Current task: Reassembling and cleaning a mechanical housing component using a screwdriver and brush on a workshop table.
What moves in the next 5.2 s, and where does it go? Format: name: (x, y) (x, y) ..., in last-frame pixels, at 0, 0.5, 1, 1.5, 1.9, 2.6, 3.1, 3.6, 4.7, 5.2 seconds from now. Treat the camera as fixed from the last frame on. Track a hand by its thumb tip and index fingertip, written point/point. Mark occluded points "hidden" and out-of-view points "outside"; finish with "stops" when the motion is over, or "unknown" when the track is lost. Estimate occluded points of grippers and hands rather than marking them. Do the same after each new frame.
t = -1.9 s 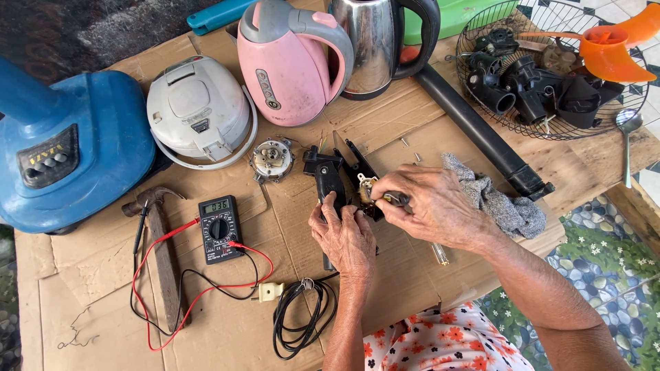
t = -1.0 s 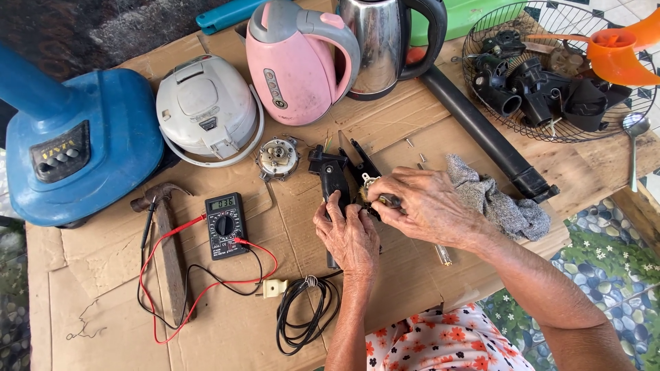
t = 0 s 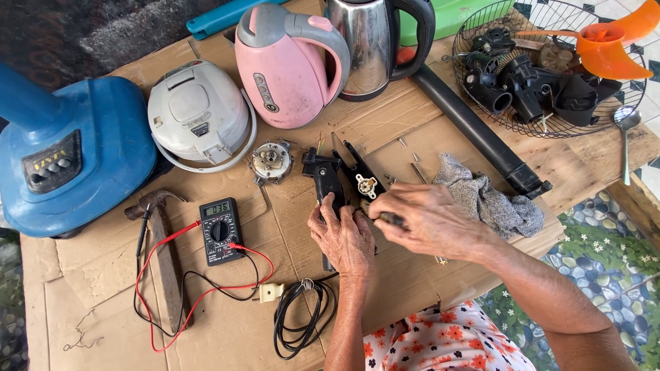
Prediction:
small black-handled brush: (382, 213) (496, 148) (443, 196) (408, 215) (405, 216) (406, 222) (402, 221) (403, 216) (398, 216) (391, 220)
right hand: (382, 221)/(383, 220) (494, 156)/(494, 149) (449, 202)/(442, 195) (417, 224)/(404, 218) (412, 226)/(400, 220) (410, 229)/(402, 224) (408, 227)/(401, 222) (405, 222)/(396, 216) (403, 230)/(388, 222) (400, 232)/(384, 223)

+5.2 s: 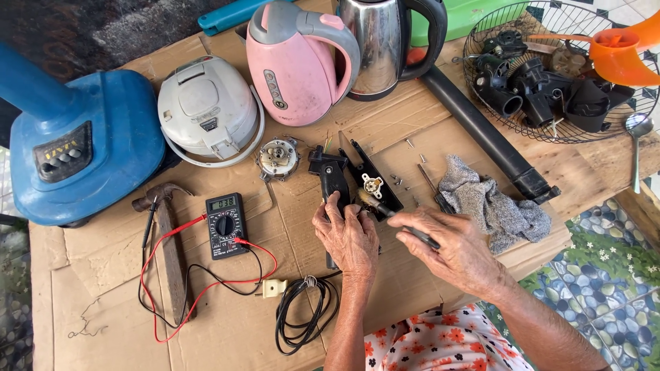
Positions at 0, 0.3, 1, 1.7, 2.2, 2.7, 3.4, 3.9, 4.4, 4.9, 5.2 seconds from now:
small black-handled brush: (398, 221) (409, 209) (384, 207) (373, 195) (374, 199) (381, 209) (372, 218) (381, 216) (388, 217) (394, 220) (405, 217)
right hand: (407, 233)/(390, 224) (414, 222)/(400, 211) (381, 211)/(377, 213) (367, 196)/(370, 197) (373, 202)/(372, 208) (380, 216)/(385, 219) (367, 221)/(366, 213) (379, 219)/(379, 212) (381, 218)/(386, 215) (392, 221)/(391, 223) (411, 222)/(403, 221)

